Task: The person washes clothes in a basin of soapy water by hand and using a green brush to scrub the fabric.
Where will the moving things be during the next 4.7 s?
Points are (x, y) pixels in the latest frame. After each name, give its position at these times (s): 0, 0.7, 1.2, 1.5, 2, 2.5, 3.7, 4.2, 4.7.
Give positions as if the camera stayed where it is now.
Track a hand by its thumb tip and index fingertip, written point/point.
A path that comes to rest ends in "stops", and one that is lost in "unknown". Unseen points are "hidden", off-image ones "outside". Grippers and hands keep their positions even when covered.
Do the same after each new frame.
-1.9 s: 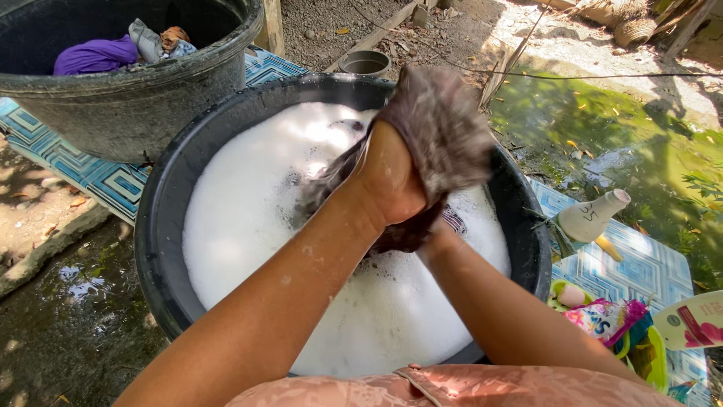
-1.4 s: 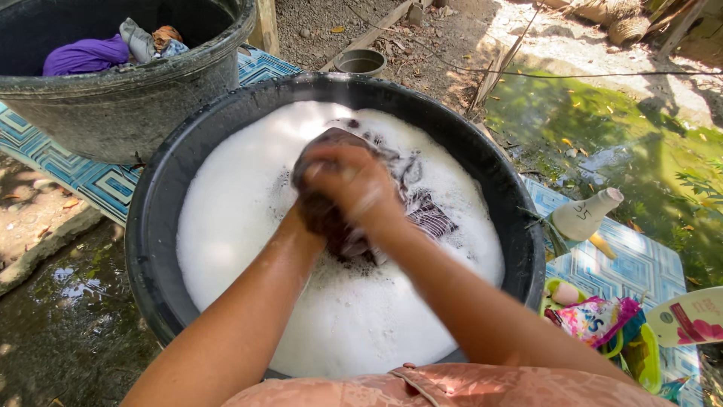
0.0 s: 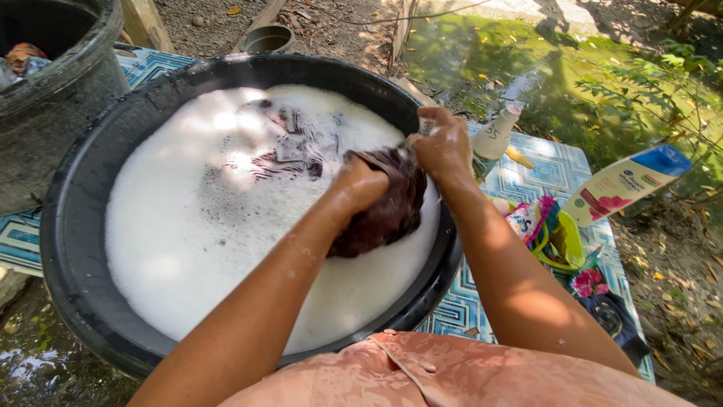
dark maroon garment: (382, 203) (385, 225) (309, 166) (247, 149) (234, 189) (200, 200) (230, 190) (234, 192) (239, 181)
green scrub brush: hidden hidden hidden hidden hidden (326, 125) (68, 237) (141, 183) (163, 178)
white laundry soap bar: (426, 127) (504, 222) (475, 233) stops
left hand: (392, 174)/(389, 175) (455, 217)/(450, 214) (237, 66)/(264, 64) (106, 99)/(146, 98) (115, 196)/(145, 184) (40, 201)/(64, 202) (23, 240)/outside (11, 238)/outside (19, 233)/outside
right hand: (419, 136)/(424, 112) (520, 199)/(515, 198) (342, 208)/(361, 161) (350, 105)/(353, 97) (351, 132)/(363, 118) (322, 127)/(338, 137) (131, 240)/(80, 212) (179, 208)/(153, 188) (176, 220)/(155, 195)

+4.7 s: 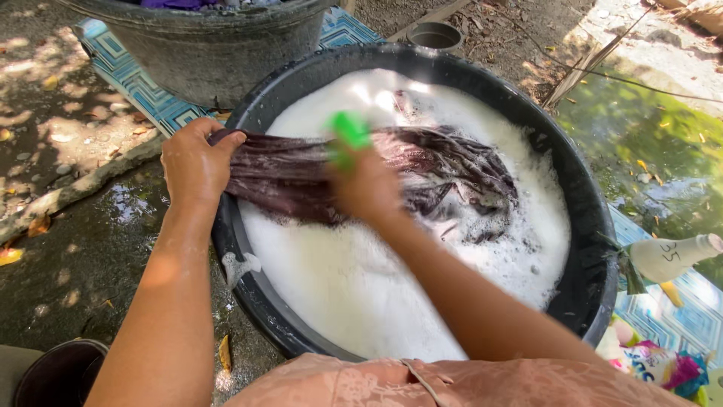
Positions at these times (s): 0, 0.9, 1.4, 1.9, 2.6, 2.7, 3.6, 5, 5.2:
dark maroon garment: (407, 172) (370, 191) (401, 171) (388, 178) (382, 165) (397, 162) (348, 183) (377, 169) (343, 170)
green scrub brush: (348, 140) (514, 168) (351, 167) (326, 174) (453, 189) (446, 223) (455, 137) (304, 173) (439, 140)
left hand: (243, 136)/(225, 136) (250, 135)/(261, 146) (198, 142)/(192, 168) (193, 146)/(189, 172) (371, 200)/(365, 192) (384, 176)/(378, 175) (202, 142)/(187, 162) (213, 138)/(207, 159) (204, 138)/(199, 159)
right hand: (340, 178)/(333, 150) (503, 168)/(496, 167) (368, 198)/(343, 175) (353, 202)/(323, 178) (441, 184)/(429, 171) (430, 219)/(413, 197) (429, 134)/(430, 107) (344, 193)/(307, 168) (432, 162)/(425, 142)

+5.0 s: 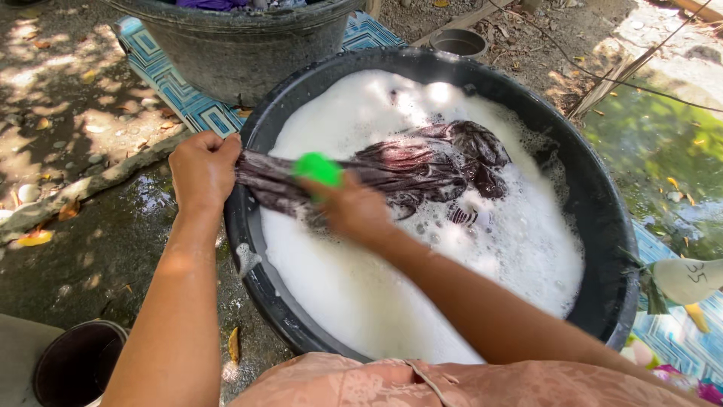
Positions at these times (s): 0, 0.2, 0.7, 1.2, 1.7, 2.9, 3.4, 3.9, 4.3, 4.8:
dark maroon garment: (390, 172) (357, 171) (337, 174) (384, 168) (388, 166) (411, 166) (388, 173) (362, 198) (338, 176) (378, 189)
green scrub brush: (319, 173) (454, 146) (372, 155) (469, 190) (427, 217) (402, 240) (403, 241) (468, 182) (386, 161) (479, 185)
left hand: (234, 136)/(227, 155) (226, 135)/(219, 155) (227, 139)/(219, 158) (339, 169)/(327, 167) (295, 239)/(327, 217) (348, 179)/(337, 185) (321, 107)/(324, 103) (267, 192)/(265, 195) (240, 174)/(227, 191) (248, 172)/(236, 195)
right hand: (356, 195)/(322, 168) (446, 168)/(439, 148) (369, 180)/(349, 164) (466, 171)/(487, 152) (422, 207)/(423, 203) (389, 237)/(381, 192) (392, 236)/(396, 202) (453, 179)/(438, 168) (393, 139)/(381, 122) (457, 168)/(441, 164)

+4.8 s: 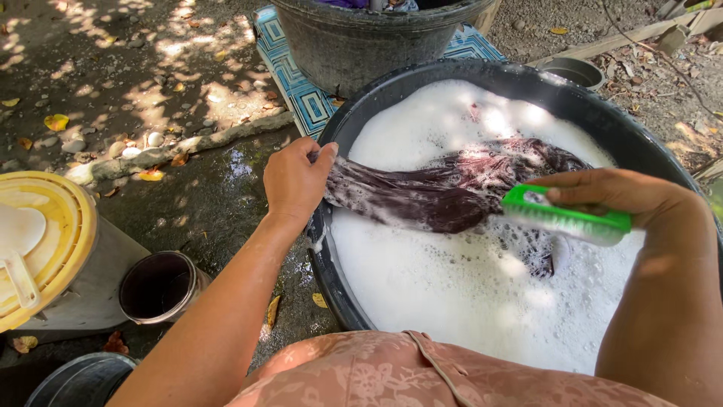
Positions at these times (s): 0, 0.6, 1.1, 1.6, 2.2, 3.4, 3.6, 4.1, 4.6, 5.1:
dark maroon garment: (452, 190) (483, 189) (437, 187) (445, 182) (427, 186) (481, 203) (481, 200) (474, 202) (460, 199) (465, 203)
green scrub brush: (565, 215) (433, 135) (479, 149) (503, 150) (458, 144) (608, 243) (574, 206) (566, 205) (550, 195) (557, 195)
left hand: (335, 146)/(319, 164) (325, 138)/(318, 169) (323, 140)/(316, 162) (321, 139)/(314, 164) (332, 135)/(318, 160) (425, 244)/(428, 201) (454, 201)/(437, 181) (361, 190)/(367, 173) (338, 193)/(340, 182) (331, 195)/(358, 196)
right hand: (543, 191)/(526, 185) (405, 167)/(419, 130) (448, 168)/(462, 141) (466, 167)/(480, 144) (441, 179)/(453, 151) (623, 227)/(629, 234) (591, 202)/(584, 200) (560, 188)/(590, 182) (529, 205)/(531, 191) (541, 209)/(536, 199)

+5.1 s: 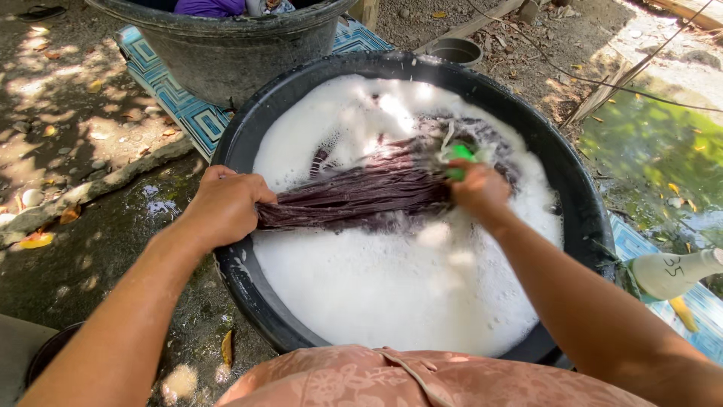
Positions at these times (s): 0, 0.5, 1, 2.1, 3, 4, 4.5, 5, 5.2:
dark maroon garment: (378, 190) (386, 190) (407, 194) (393, 189) (388, 188) (421, 200) (388, 185) (388, 184) (381, 176)
green scrub brush: (460, 162) (500, 185) (337, 153) (490, 185) (493, 215) (491, 132) (493, 160) (475, 167) (505, 188)
left hand: (246, 214)/(275, 209) (345, 158)/(341, 164) (261, 154)/(250, 165) (307, 169)/(312, 163) (342, 178)/(348, 178) (322, 167)/(311, 158) (275, 182)/(265, 178) (277, 173)/(263, 178) (310, 118)/(296, 126)
right hand: (450, 177)/(445, 169) (519, 182)/(511, 180) (325, 191)/(333, 154) (482, 173)/(484, 156) (489, 195)/(473, 199) (508, 103)/(493, 94) (477, 169)/(477, 144) (462, 188)/(462, 172) (505, 169)/(530, 148)

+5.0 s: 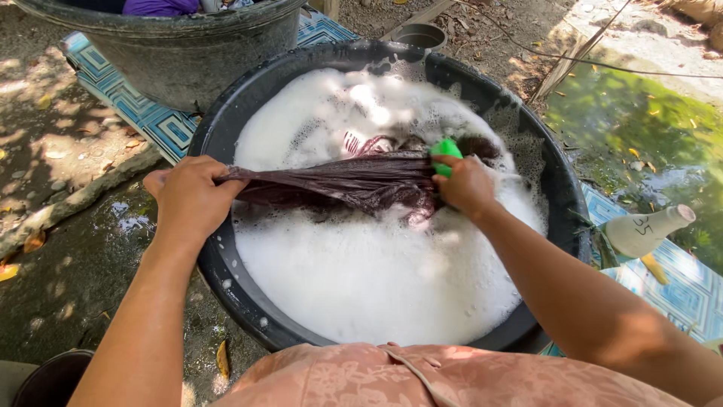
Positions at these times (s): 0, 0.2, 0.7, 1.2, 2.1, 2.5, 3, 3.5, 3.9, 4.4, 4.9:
dark maroon garment: (361, 183) (354, 176) (401, 177) (414, 178) (372, 159) (379, 186) (401, 179) (398, 164) (366, 167) stops
green scrub brush: (445, 157) (476, 175) (492, 186) (360, 148) (471, 140) (490, 190) (311, 167) (351, 139) (478, 151) (453, 178) (451, 189)
left hand: (246, 182)/(232, 188) (275, 122)/(261, 131) (301, 75)/(362, 125) (311, 164)/(316, 164) (296, 80)/(332, 111) (324, 156)/(329, 171) (279, 149)/(292, 162) (291, 135)/(302, 153) (282, 104)/(269, 120) (321, 176)/(308, 173) (344, 170)/(346, 179)
right hand: (435, 179)/(433, 163) (474, 157)/(496, 135) (502, 178)/(497, 178) (396, 187)/(380, 157) (459, 150)/(462, 137) (498, 179)/(498, 189) (334, 188)/(336, 163) (379, 160)/(368, 149) (468, 150)/(475, 125) (457, 168)/(457, 162) (458, 177)/(459, 174)

